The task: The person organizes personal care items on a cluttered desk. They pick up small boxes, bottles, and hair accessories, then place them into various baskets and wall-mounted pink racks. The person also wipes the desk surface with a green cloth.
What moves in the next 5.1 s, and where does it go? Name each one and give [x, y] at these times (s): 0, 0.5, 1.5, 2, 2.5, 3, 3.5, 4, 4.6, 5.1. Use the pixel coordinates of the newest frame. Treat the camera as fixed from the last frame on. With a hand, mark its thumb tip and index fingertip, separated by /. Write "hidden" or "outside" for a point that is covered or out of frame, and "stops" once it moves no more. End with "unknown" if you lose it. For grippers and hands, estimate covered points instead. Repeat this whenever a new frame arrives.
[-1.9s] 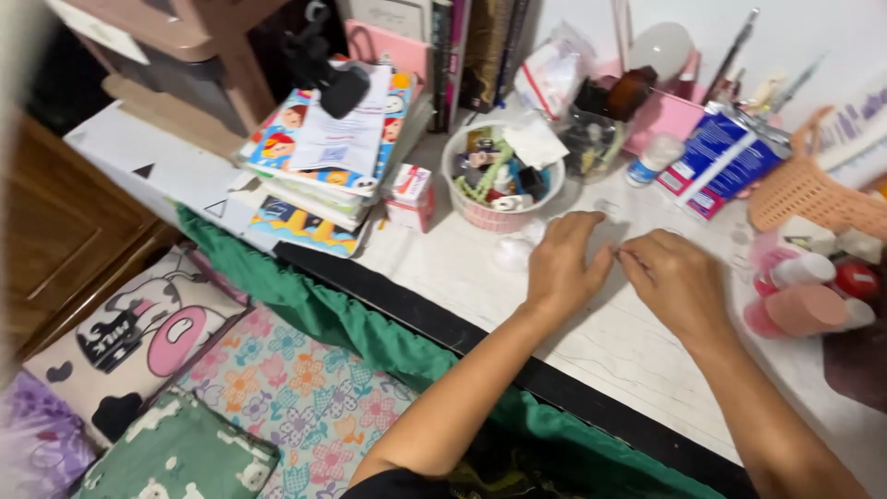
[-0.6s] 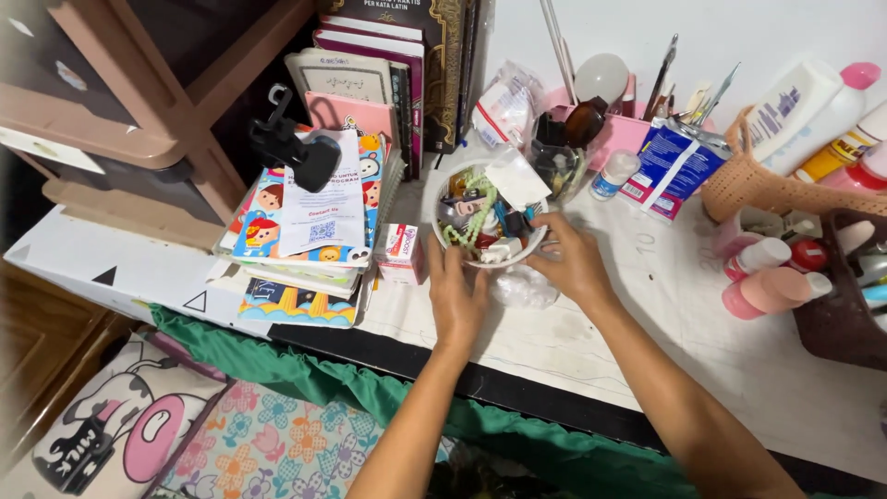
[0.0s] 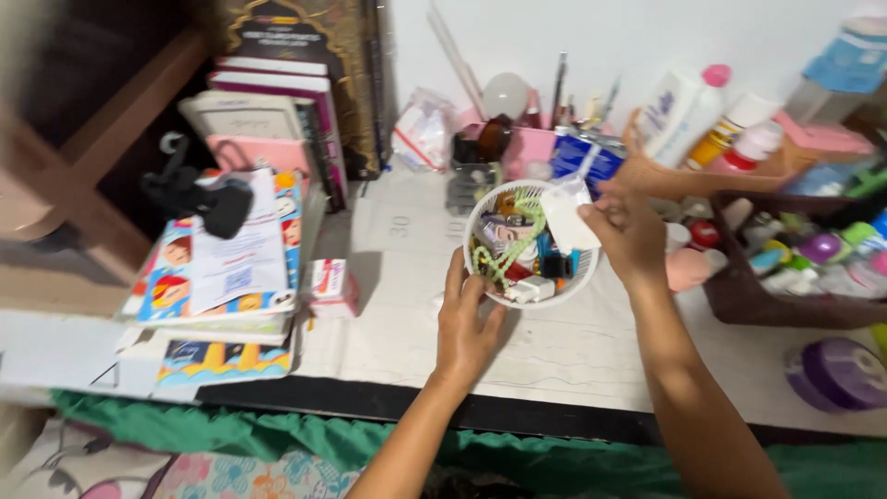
round white plastic basket: [531, 245] [550, 259] stops
small white and teal sachet: [568, 215] [628, 226] [602, 208] [602, 199] [575, 199] [580, 203] [577, 207] [570, 213] [586, 223] [611, 223]
left hand: [504, 304]/[488, 295] [532, 312]/[516, 281] [579, 235]/[582, 209] [575, 232]/[573, 199] [558, 214]/[573, 199] [562, 221]/[578, 207] [567, 225]/[582, 209] [567, 235]/[574, 206] [573, 247]/[584, 219] [566, 221]/[556, 192]
right hand: [583, 205]/[602, 190] [640, 212]/[651, 209] [613, 221]/[615, 223] [593, 237]/[600, 249] [578, 243]/[597, 222] [588, 240]/[599, 218] [582, 242]/[600, 212] [581, 244]/[600, 210] [594, 242]/[607, 228] [624, 231]/[621, 228]

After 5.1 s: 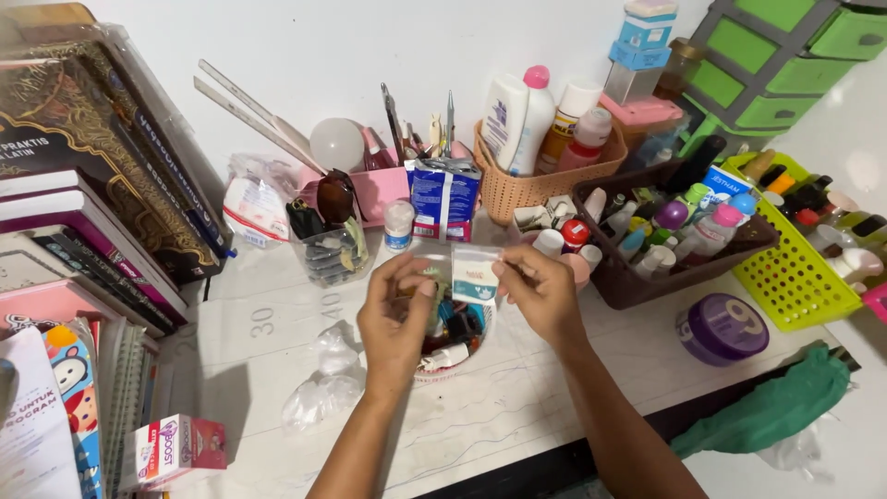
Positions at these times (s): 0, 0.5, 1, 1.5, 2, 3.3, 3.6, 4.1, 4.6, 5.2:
small white and teal sachet: [475, 276] [475, 282] [544, 216] [662, 157] [622, 173] hidden [581, 198] stops
light green bead string: [434, 299] [434, 299] [434, 299] [434, 299] [434, 299] [434, 299] [434, 299] [430, 314] [430, 286] [387, 276]
left hand: [430, 283]/[411, 252] [417, 282]/[413, 267] [413, 279]/[416, 266] [417, 281]/[421, 271] [420, 283]/[423, 272] [386, 279]/[392, 266] [401, 290]/[401, 285] [412, 289]/[409, 271] [396, 274]/[398, 263] [365, 261]/[384, 258]
right hand: [496, 268]/[493, 265] [503, 275]/[498, 269] [572, 214]/[568, 204] [687, 150]/[690, 149] [637, 168]/[635, 168] [571, 176]/[569, 168] [450, 285]/[437, 277] [430, 280]/[417, 273] [445, 264]/[435, 257] [399, 262]/[383, 240]

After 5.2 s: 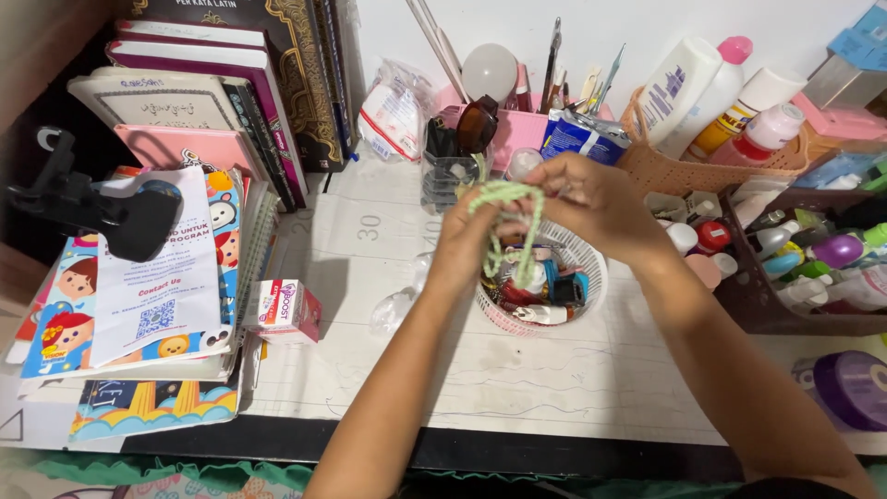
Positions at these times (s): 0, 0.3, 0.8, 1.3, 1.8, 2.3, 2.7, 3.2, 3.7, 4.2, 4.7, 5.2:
light green bead string: [510, 219] [474, 217] [456, 213] [453, 216] stops
white charger plug: [543, 315] [543, 315] [543, 315] [562, 242] [499, 226] [493, 222] stops
small black bottle: [565, 290] [565, 289] [580, 286] [607, 218] [576, 238] [558, 258] [579, 246] [606, 232] [547, 246] [597, 226] [592, 247] [572, 236]
pink wristwatch: hidden [523, 252] [523, 252] [523, 252] [523, 252] [523, 252] [523, 252] [523, 252] [523, 243] [547, 230] [547, 283] [538, 289]
small pink scissors: hidden hidden hidden hidden hidden hidden hidden [564, 256] [506, 292] stops
left hand: [500, 196]/[519, 199] [468, 180]/[496, 183] [462, 173]/[489, 167] [507, 196]/[507, 180] [508, 207]/[503, 192] [500, 198]/[490, 186] [502, 200]/[493, 189] [503, 197]/[494, 186] [498, 193]/[487, 184] stops
right hand: [537, 206]/[528, 179] [572, 313]/[552, 277] [552, 325]/[541, 294] [566, 218]/[565, 213] [537, 249]/[546, 239] [523, 289]/[526, 260] [569, 273]/[570, 277] [570, 245]/[563, 240] [529, 257]/[523, 238] [573, 216]/[567, 211] [556, 249]/[545, 245] [550, 242]/[550, 240]

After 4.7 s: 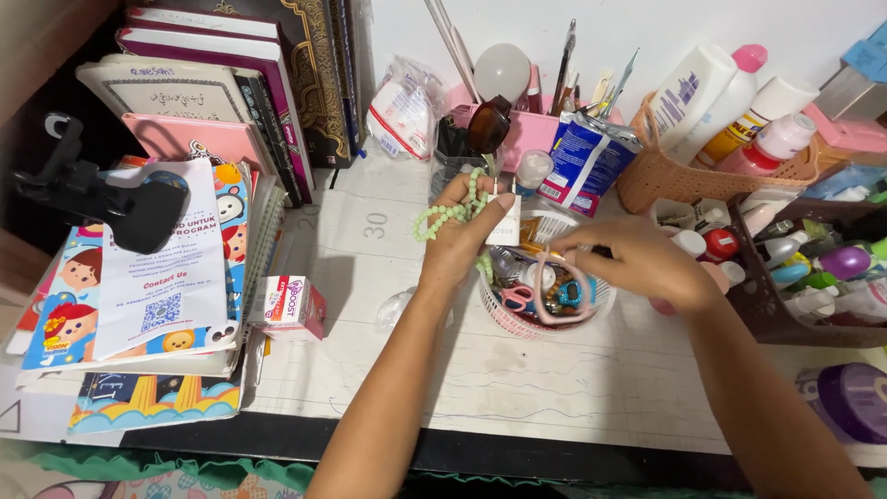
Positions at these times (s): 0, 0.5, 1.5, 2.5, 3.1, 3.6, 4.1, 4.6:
small black bottle: [601, 252] [579, 241] [579, 235] [541, 237] [620, 254] [566, 232] [515, 259] [515, 261]
small clear plastic case: hidden hidden hidden [511, 258] [581, 288] [569, 303] stops
left hand: [507, 196]/[497, 188] [507, 197]/[496, 188] [505, 197]/[496, 189] [493, 190]/[481, 183] [504, 193]/[499, 188] [514, 200]/[508, 195] [493, 188]/[486, 182] [489, 186]/[482, 181]
right hand: [566, 253]/[555, 249] [558, 246]/[558, 244] [552, 233]/[555, 233] [517, 256]/[515, 251] [589, 274]/[579, 282] [561, 245]/[556, 213] [514, 274]/[503, 252] [511, 273]/[503, 251]

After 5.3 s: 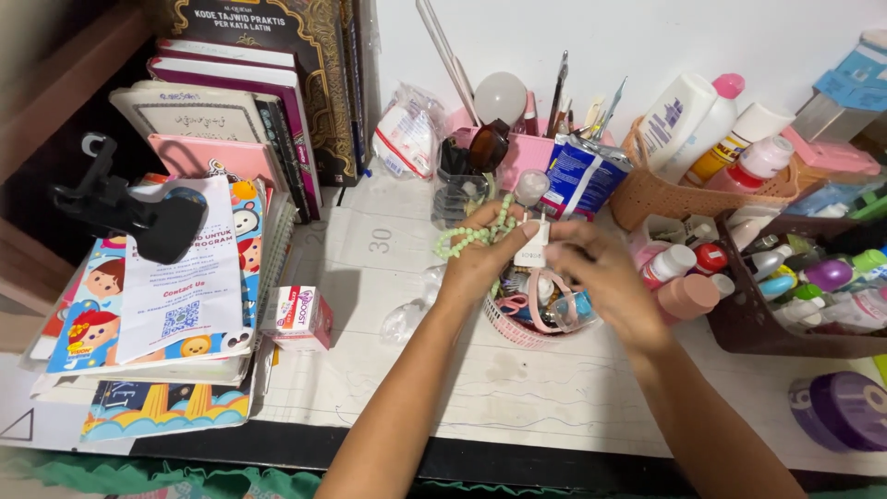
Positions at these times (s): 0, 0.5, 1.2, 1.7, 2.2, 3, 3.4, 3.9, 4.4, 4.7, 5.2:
light green bead string: [475, 234] [449, 226] [542, 205] [553, 283] [541, 269] stops
white charger plug: [531, 244] [524, 280] [506, 291] stops
small black bottle: [582, 254] [554, 284] [611, 238] [604, 262] [669, 262] [707, 313] [716, 316] [715, 310] [687, 309] stops
left hand: [532, 224]/[523, 214] [489, 195]/[497, 179] [586, 202]/[582, 205] [547, 267]/[535, 239] [652, 262]/[643, 241] [687, 308]/[686, 299] [694, 309]/[692, 302] [706, 301]/[704, 299] [659, 295]/[664, 296] [664, 294]/[672, 307] [666, 314]/[660, 292]
right hand: [550, 252]/[543, 229] [524, 297]/[521, 261] [574, 234]/[576, 230] [581, 270]/[579, 239] [637, 271]/[676, 223] [688, 321]/[733, 291] [722, 330]/[751, 301] [724, 323]/[742, 303] [699, 320]/[718, 304] [697, 320]/[713, 308] [701, 319]/[708, 302]

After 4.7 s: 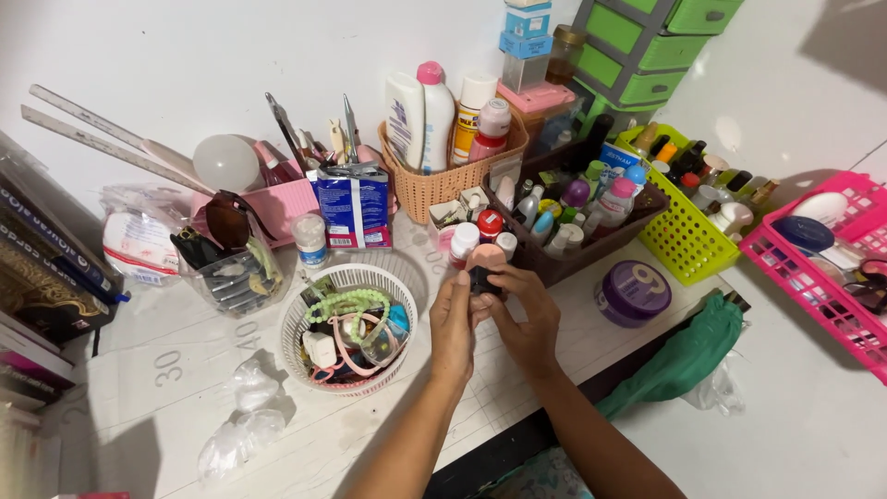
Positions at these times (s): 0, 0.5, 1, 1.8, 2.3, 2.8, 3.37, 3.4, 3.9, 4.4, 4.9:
small black bottle: [482, 280] [476, 281] [476, 285] [577, 176] [585, 133] [578, 147] [553, 145] [554, 143] [542, 168] hidden hidden
left hand: [464, 274]/[479, 279] [468, 294]/[459, 274] [470, 303]/[461, 279] [474, 301]/[449, 272] stops
right hand: [484, 292]/[488, 277] [485, 290]/[482, 274] [483, 294]/[466, 284] [563, 171]/[559, 153] [577, 144]/[572, 123] [576, 159]/[565, 140] [551, 161]/[540, 139] [553, 156]/[540, 135] [534, 181]/[540, 176] [527, 181]/[544, 177] [524, 186]/[539, 179]

